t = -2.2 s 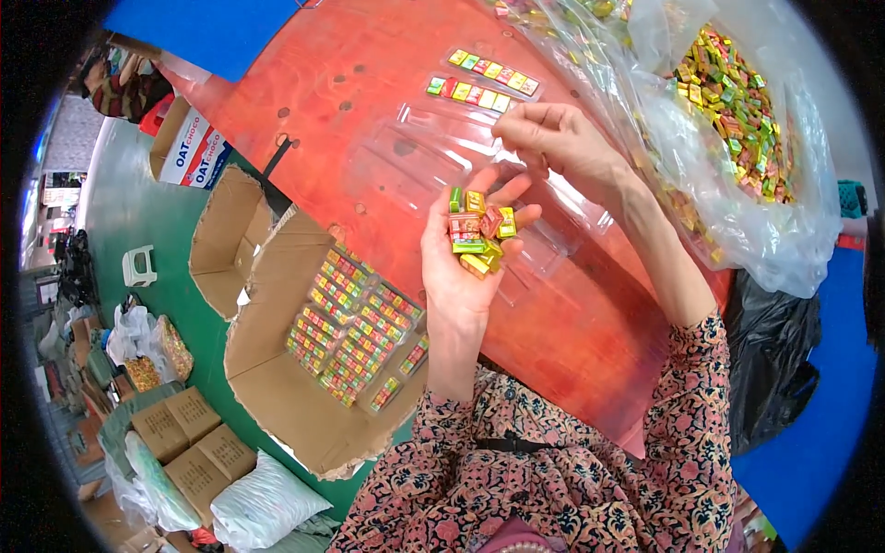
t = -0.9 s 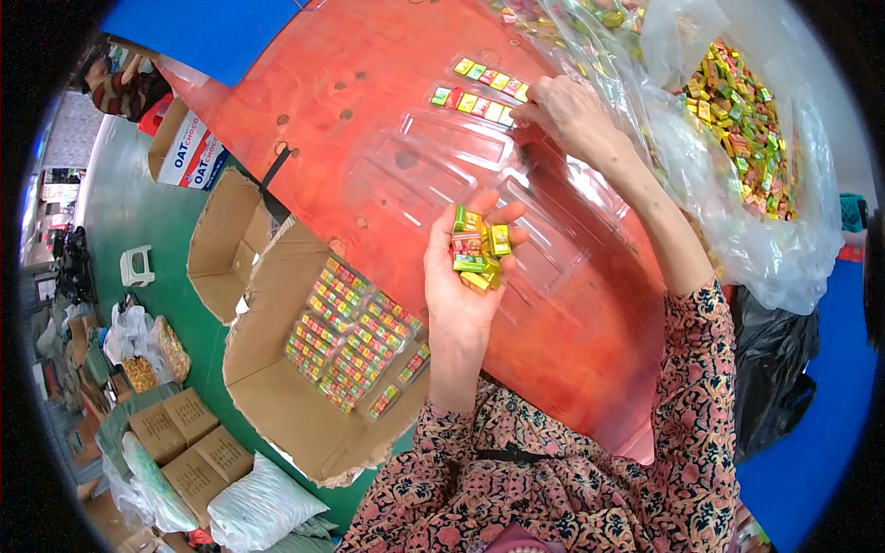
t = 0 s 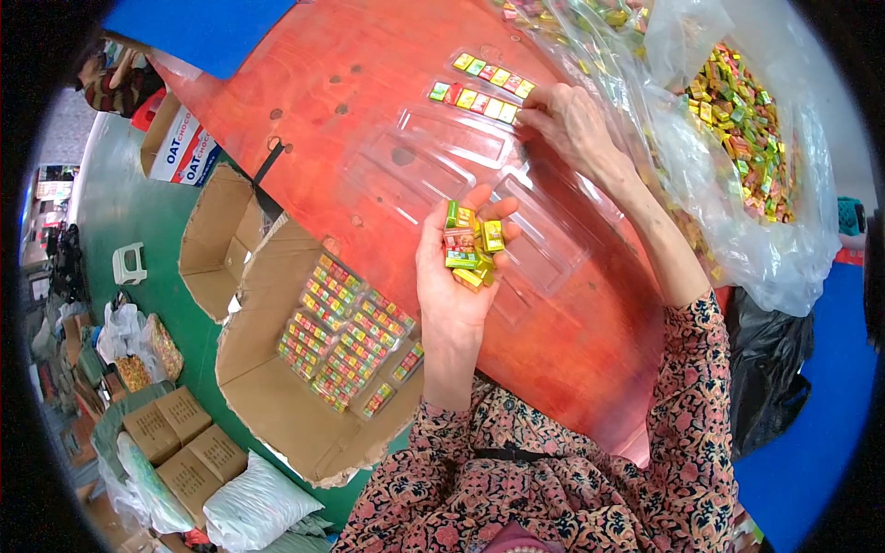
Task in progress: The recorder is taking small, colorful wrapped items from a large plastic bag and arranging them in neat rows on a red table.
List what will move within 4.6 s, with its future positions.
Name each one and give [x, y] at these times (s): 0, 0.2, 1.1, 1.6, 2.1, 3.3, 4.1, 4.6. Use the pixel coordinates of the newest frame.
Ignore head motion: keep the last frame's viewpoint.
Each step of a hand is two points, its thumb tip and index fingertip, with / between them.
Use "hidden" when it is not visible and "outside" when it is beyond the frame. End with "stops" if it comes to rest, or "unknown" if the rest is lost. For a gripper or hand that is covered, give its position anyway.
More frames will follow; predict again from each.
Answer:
handful of wrapped candies: [472, 245] [461, 244] [450, 242] [450, 239] [453, 238] [450, 241] [464, 242] [447, 241]
red wrapped candy: [459, 241] [449, 238] [438, 237] [438, 235] [441, 234] [466, 154] [468, 160] [465, 164]
left hand: [437, 205]/[484, 187] [429, 205]/[473, 185] [414, 203]/[459, 183] [416, 202]/[460, 182] [415, 202]/[458, 181] [425, 196]/[445, 184] [439, 194]/[465, 190] [425, 192]/[446, 188]
right hand: [526, 113]/[531, 109] [487, 87]/[492, 82] [463, 93]/[469, 85] [463, 96]/[468, 86] [463, 98]/[472, 89] [467, 134]/[480, 140] [482, 160]/[477, 150] [476, 141]/[468, 155]

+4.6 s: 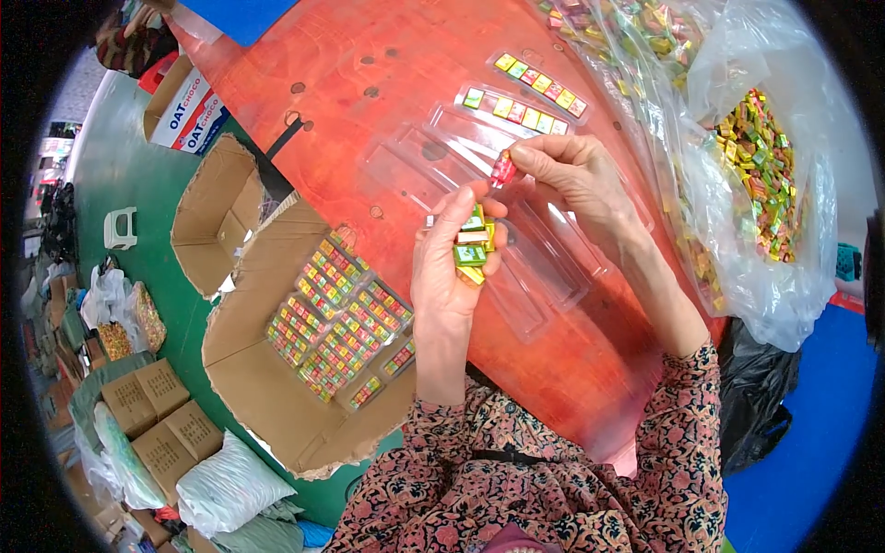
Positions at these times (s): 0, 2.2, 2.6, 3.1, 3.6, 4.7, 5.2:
handful of wrapped candies: [473, 243] [454, 101] [454, 100] [377, 163] [435, 303] [415, 299] [428, 297]
yellow wrapped candy: hidden hidden hidden [611, 155] [628, 185] hidden hidden
left hand: [457, 191]/[477, 189] [468, 63]/[470, 76] [469, 62]/[468, 73] [371, 120]/[399, 118] [429, 259]/[448, 267] [402, 261]/[425, 260] [413, 254]/[437, 255]
right hand: [519, 147]/[507, 160] [507, 110]/[509, 99] [498, 107]/[505, 98] [601, 131]/[590, 120] [622, 166]/[622, 152] [530, 110]/[534, 106] [541, 120]/[545, 119]

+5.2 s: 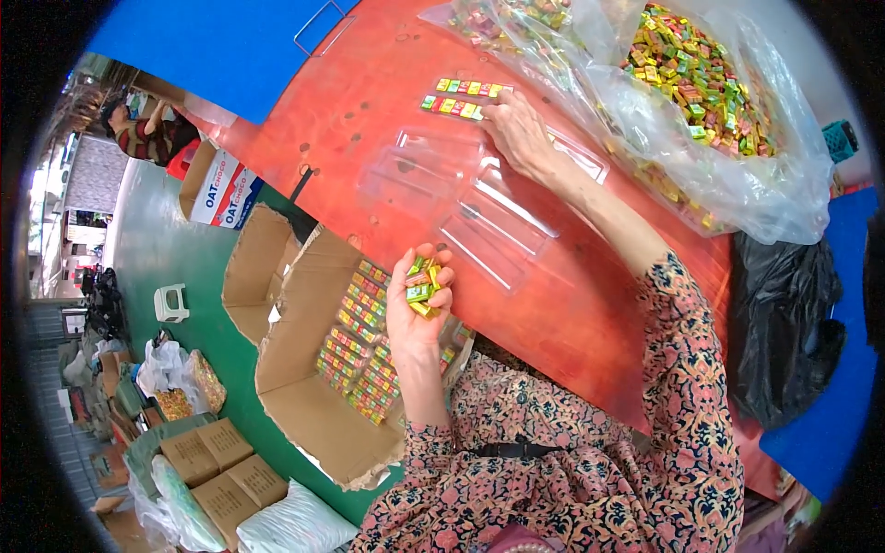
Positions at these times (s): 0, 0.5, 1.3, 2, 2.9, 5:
handful of wrapped candies: [423, 286] [452, 270] [440, 256] [428, 252] [405, 237] [394, 163]
red and white wrapped candy: hidden hidden hidden [422, 147] [401, 139] [401, 139]
left hand: [405, 252]/[424, 248] [427, 227]/[456, 228] [421, 222]/[444, 211] [418, 221]/[436, 207] [388, 204]/[414, 193] [394, 129]/[402, 129]
right hand: [488, 122]/[493, 121] [458, 235]/[458, 219] [456, 135]/[455, 131] [430, 148]/[426, 142] [454, 138]/[460, 137] [433, 155]/[440, 136]

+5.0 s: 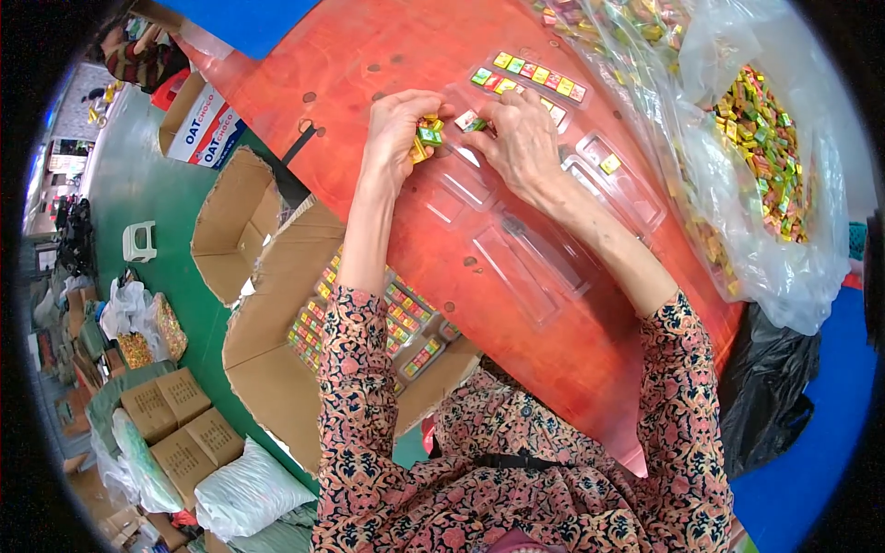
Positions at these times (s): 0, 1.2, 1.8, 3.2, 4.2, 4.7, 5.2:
handful of wrapped candies: [426, 137] [409, 121] [412, 121] [395, 135] [393, 139] [401, 136] [404, 129]
yellow wrapped candy: hidden [416, 101] [418, 101] [441, 111] stops
left hand: [435, 97]/[444, 99] [405, 81]/[433, 88] [406, 81]/[430, 89] [389, 93]/[412, 97] [403, 91]/[416, 95] [423, 96]/[425, 97] [380, 89]/[431, 90]
right hand: [472, 137]/[485, 117] [489, 135]/[486, 125] [487, 136]/[485, 133] [448, 93]/[449, 86] [466, 75]/[465, 70] [475, 127]/[470, 119] [454, 120]/[455, 104]

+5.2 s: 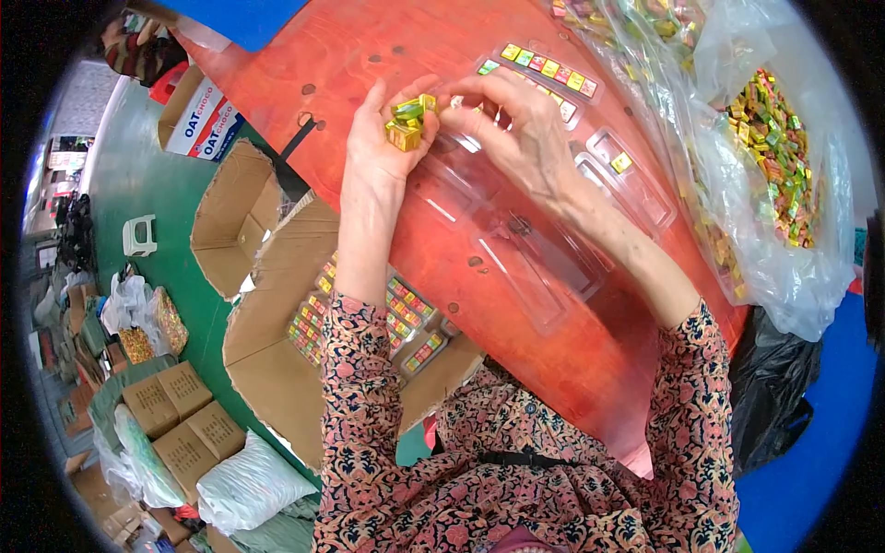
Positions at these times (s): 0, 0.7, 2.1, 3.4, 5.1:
handful of wrapped candies: [408, 122] [423, 151] [441, 317] [444, 302] hidden
green wrapped candy: [469, 116] [469, 116] [469, 116] [469, 116] [486, 128]
left hand: [383, 80]/[437, 81] [398, 113]/[426, 104] [431, 280]/[445, 271] [431, 263]/[446, 256] unknown
right hand: [462, 114]/[463, 97] [549, 154]/[547, 140] [788, 138]/[786, 134] [513, 128]/[496, 122] [520, 138]/[489, 111]

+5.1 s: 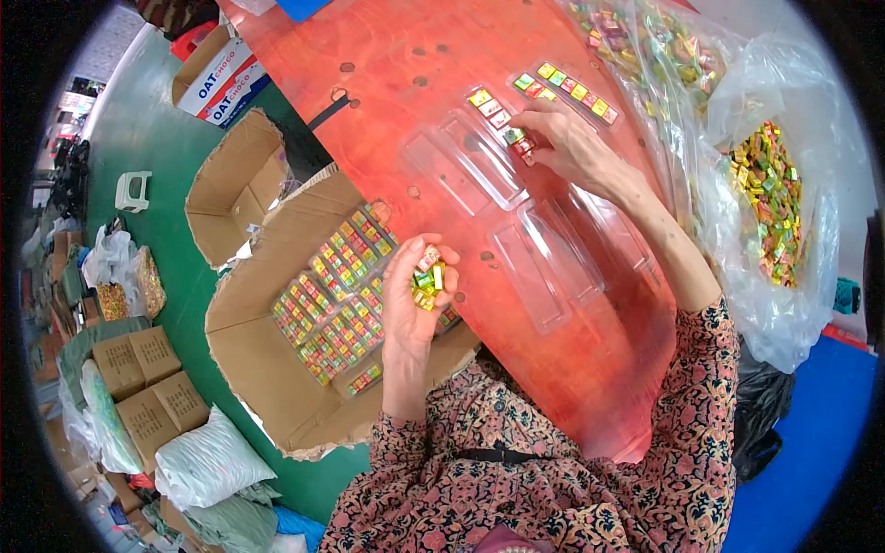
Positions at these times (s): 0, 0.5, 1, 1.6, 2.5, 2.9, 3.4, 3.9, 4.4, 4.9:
handful of wrapped candies: hidden [426, 283] [426, 285] [427, 282] [427, 279] [419, 275] [444, 285] stops
red and white wrapped candy: hidden [429, 259] [428, 259] [429, 256] [429, 253] [430, 243] [452, 260] [531, 147] hidden hidden
right hand: [541, 150]/[517, 120] [540, 154]/[520, 120] [531, 146]/[520, 118] [529, 148]/[525, 130] [553, 150]/[548, 138] [537, 174]/[532, 160] [472, 260]/[461, 245] [541, 160]/[540, 151] [536, 160]/[536, 159] [538, 162]/[534, 159]

